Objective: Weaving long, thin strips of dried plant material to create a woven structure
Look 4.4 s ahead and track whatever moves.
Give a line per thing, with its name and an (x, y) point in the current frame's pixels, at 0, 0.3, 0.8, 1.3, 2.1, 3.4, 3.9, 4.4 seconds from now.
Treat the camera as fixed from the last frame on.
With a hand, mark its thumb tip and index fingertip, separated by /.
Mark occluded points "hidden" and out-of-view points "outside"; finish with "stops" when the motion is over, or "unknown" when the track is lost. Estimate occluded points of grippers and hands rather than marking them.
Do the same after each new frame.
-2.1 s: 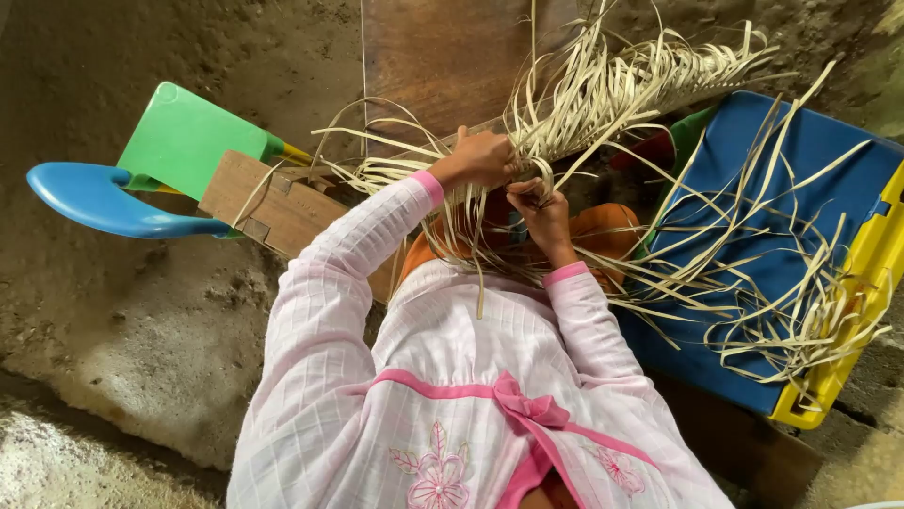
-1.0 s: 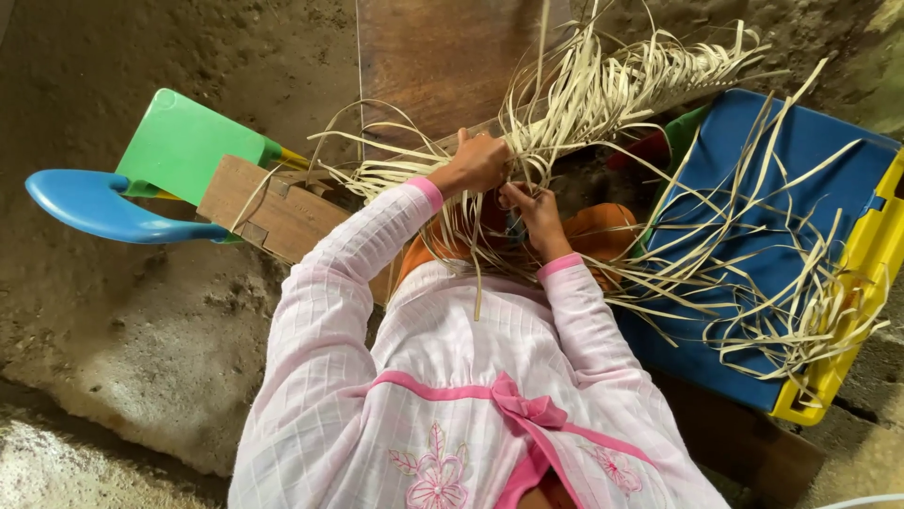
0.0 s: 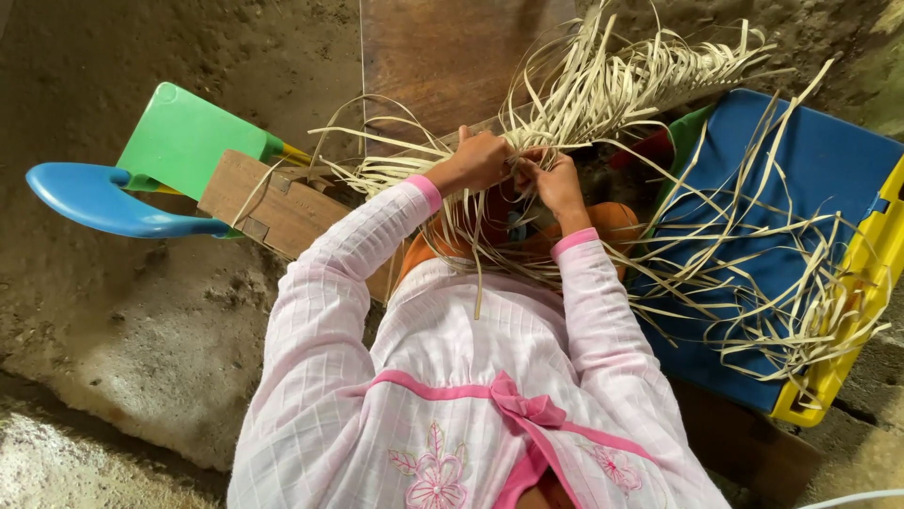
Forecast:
long dried palm strip: hidden hidden hidden hidden (620, 248) (584, 204) (570, 233) (552, 314)
left hand: (506, 171)/(501, 177) (507, 164)/(500, 171) (505, 164)/(500, 167) (512, 167)/(504, 167) (574, 93)/(573, 99) unknown
right hand: (519, 161)/(519, 158) (512, 159)/(517, 154) (519, 179)/(520, 176) (508, 188)/(515, 183) (643, 282)/(583, 243) (552, 134)/(549, 107) (524, 171)/(518, 161) (496, 200)/(484, 190)

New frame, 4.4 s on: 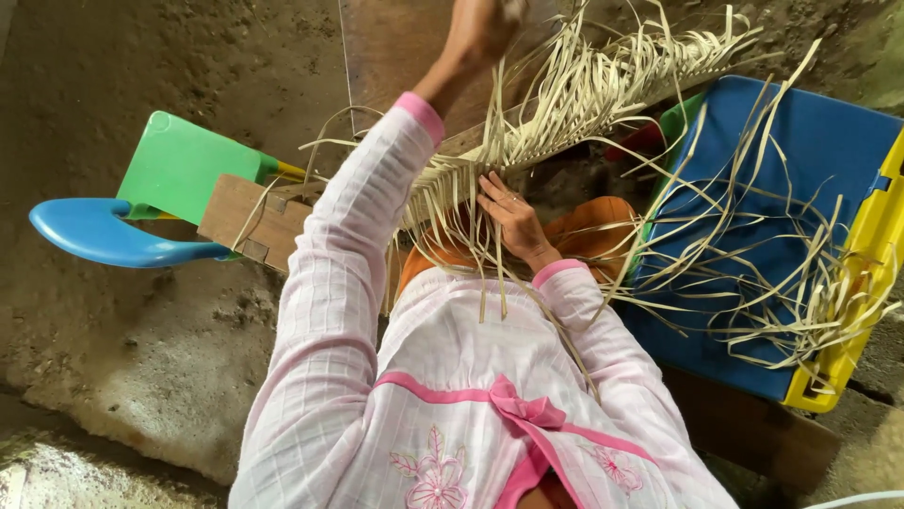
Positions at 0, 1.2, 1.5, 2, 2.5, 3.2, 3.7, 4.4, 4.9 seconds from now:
long dried palm strip: (548, 314) (548, 317) (549, 315) (549, 314) (549, 315) (548, 312) (555, 301) (562, 300) (562, 298)
right hand: (485, 204)/(472, 194) (487, 205)/(475, 198) (487, 206)/(473, 199) (486, 203)/(472, 197) (490, 211)/(475, 200) (497, 211)/(477, 197) (512, 189)/(511, 178) (516, 172)/(510, 168) (515, 170)/(514, 171)

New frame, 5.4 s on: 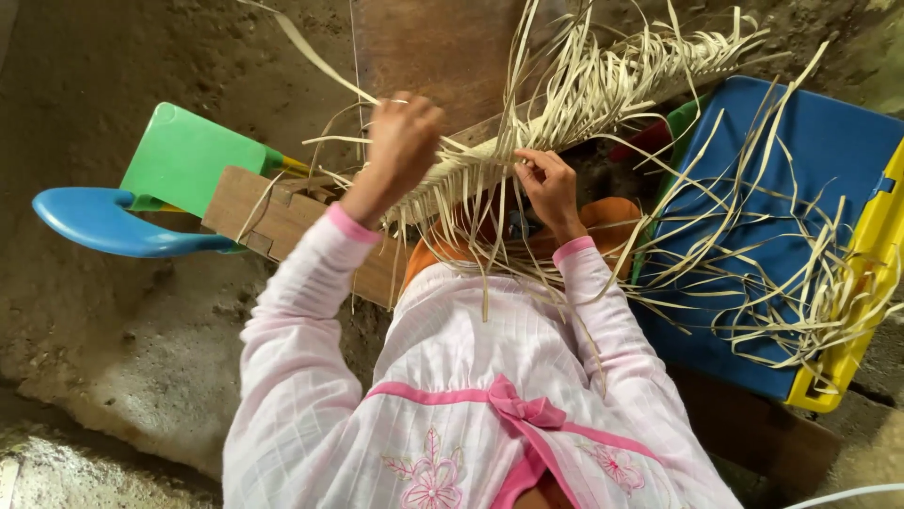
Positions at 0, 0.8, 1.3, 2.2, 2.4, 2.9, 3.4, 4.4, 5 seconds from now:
long dried palm strip: (565, 300) (561, 294) (563, 298) (562, 302) (562, 302) (562, 302) (562, 302) (542, 303) (538, 302)
left hand: (429, 124)/(430, 129) (525, 173)/(516, 165) (418, 138)/(417, 139) (389, 112)/(379, 102) (461, 139)/(452, 137) (491, 163)/(484, 164) (476, 149)/(478, 160) (489, 158)/(486, 161) (491, 161)/(487, 161)
right hand: (517, 166)/(514, 152) (523, 170)/(518, 164) (518, 171)/(519, 171) (535, 171)/(538, 156) (543, 167)/(545, 158) (510, 148)/(504, 145) (499, 142)/(501, 142) (490, 173)/(481, 172) (492, 178)/(492, 179)

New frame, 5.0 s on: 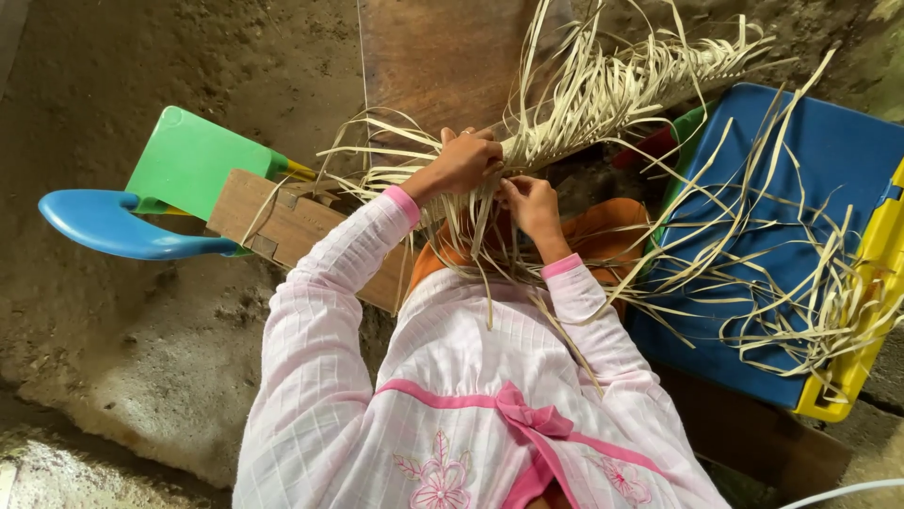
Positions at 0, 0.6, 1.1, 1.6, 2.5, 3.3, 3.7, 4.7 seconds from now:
long dried palm strip: (545, 308) (544, 310) (606, 249) (605, 268) (603, 261) (547, 290) (579, 234) (549, 291)
right hand: (501, 184)/(500, 185) (502, 181)/(501, 180) (524, 193)/(521, 176) (516, 157)/(521, 156) (531, 183)/(531, 157) (507, 175)/(505, 179) (549, 134)/(554, 133) (509, 191)/(511, 184)

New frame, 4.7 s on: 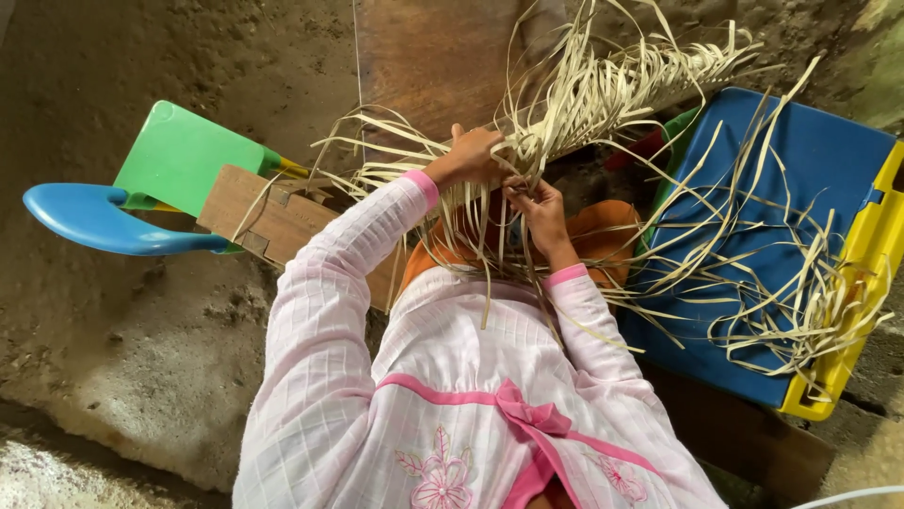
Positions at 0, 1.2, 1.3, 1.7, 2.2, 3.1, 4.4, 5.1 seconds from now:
right hand: (507, 190)/(509, 183) (514, 175)/(515, 179) (539, 148)/(538, 152) (522, 166)/(518, 169) (528, 149)/(530, 155) (516, 177)/(519, 173) (524, 161)/(525, 158) (510, 183)/(514, 182)

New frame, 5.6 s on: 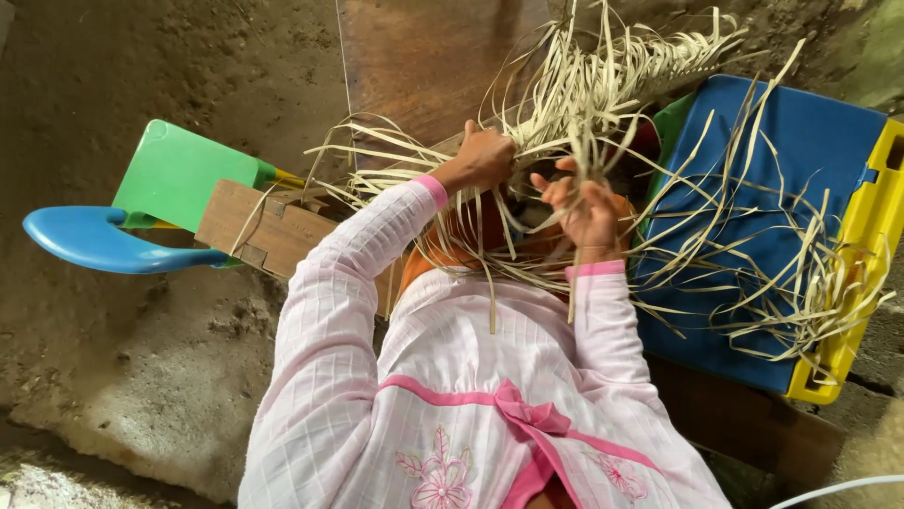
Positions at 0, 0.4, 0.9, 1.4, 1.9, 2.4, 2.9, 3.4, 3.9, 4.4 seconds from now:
long dried palm strip: hidden hidden (753, 309) (682, 349) (661, 355) (692, 334) (615, 280) (602, 286) stops
left hand: (510, 167)/(498, 168) (512, 156)/(502, 171) (603, 16)/(597, 29) unknown
right hand: (589, 185)/(561, 164) (781, 234)/(690, 176) (777, 233)/(752, 197) (668, 232)/(657, 244) (610, 284)/(605, 282) (691, 319)/(634, 329) (532, 202)/(535, 193) (515, 179)/(518, 174) stops

